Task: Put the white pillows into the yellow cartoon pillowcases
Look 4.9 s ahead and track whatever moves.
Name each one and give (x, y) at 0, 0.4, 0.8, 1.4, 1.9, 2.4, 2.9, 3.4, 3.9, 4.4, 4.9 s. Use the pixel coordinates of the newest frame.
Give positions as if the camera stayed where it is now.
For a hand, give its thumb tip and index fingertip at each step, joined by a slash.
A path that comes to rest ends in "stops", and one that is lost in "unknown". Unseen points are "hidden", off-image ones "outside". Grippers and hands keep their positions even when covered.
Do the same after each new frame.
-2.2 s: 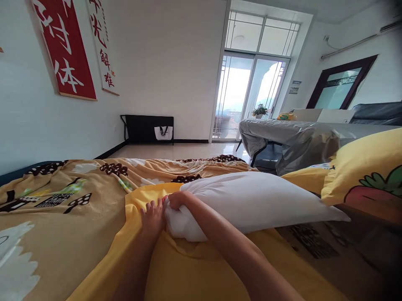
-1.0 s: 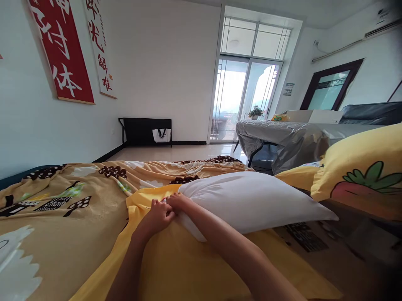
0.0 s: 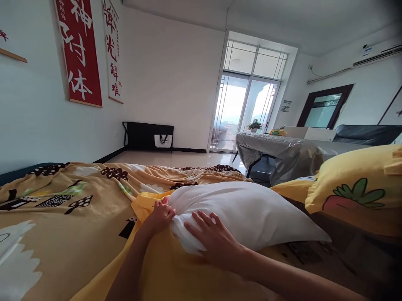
white pillow: (239, 214) (243, 209) (244, 217) (236, 222) (244, 218) (244, 219) (238, 218) (244, 213) (241, 201) (238, 198) (246, 215)
yellow cartoon pillowcase: (166, 263) (173, 261) (168, 254) (160, 244) (160, 253) (154, 244) (159, 244) (174, 255) (178, 253) (180, 254) (163, 244)
left hand: (174, 208)/(169, 222) (189, 215)/(182, 232) (182, 211)/(179, 222) (168, 209)/(169, 203) (166, 204)/(166, 207) (180, 203)/(179, 209) (182, 209)/(182, 211) (192, 220)/(195, 220) (183, 215)/(177, 224) (195, 224)/(183, 232) (207, 243)/(211, 239)
right hand: (198, 251)/(184, 223) (192, 229)/(186, 226) (196, 225)/(186, 219) (182, 196)/(183, 191) (183, 209)/(179, 206) (178, 201)/(178, 203) (200, 235)/(189, 219) (219, 239)/(204, 225) (200, 212)/(187, 200) (195, 208)/(184, 206) (203, 235)/(198, 234)

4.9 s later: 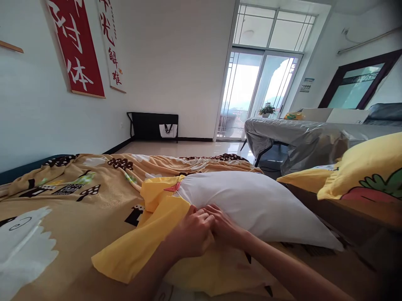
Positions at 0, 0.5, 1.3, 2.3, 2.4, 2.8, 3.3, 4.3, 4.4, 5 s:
white pillow: (251, 207) (251, 203) (255, 219) (262, 224) (262, 224) (253, 219) (255, 222) (251, 228) (249, 223) (249, 223)
left hand: (207, 235)/(212, 231) (204, 229)/(207, 231) (201, 237)/(207, 231) (189, 258)/(195, 262) (200, 245)/(203, 253) (190, 239)/(189, 248) (146, 216)/(150, 224) (132, 218)/(135, 217) (131, 217)/(135, 216) (126, 217)/(120, 224)
right hand: (204, 225)/(199, 224) (219, 216)/(209, 211) (205, 229)/(201, 228) (200, 225)/(193, 221) (199, 219)/(193, 217) (192, 222)/(190, 222) (189, 227)/(187, 222) (183, 232)/(176, 224) (192, 243)/(184, 234) (206, 222)/(202, 217)

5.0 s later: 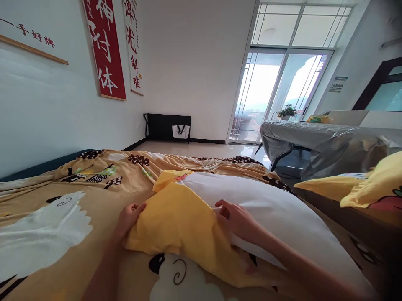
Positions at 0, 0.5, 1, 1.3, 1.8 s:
white pillow: (261, 216) (254, 213) (244, 202) stops
yellow cartoon pillowcase: (179, 222) (181, 212) (189, 214) stops
left hand: (145, 205)/(140, 210) (144, 207)/(148, 209) (152, 216)/(152, 205) (154, 218)/(150, 222) (151, 213)/(149, 213)
right hand: (219, 215)/(214, 210) (160, 216)/(162, 219) (157, 214)/(158, 217) (159, 217)/(158, 218) (162, 215)/(159, 217)

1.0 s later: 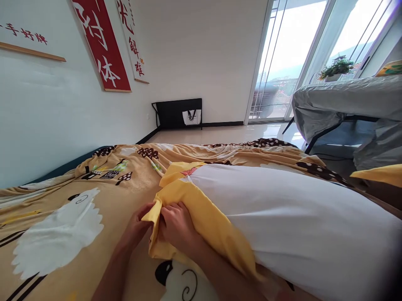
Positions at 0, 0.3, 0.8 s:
left hand: (154, 221)/(156, 207) (158, 222)/(154, 226) (152, 218)/(152, 216)

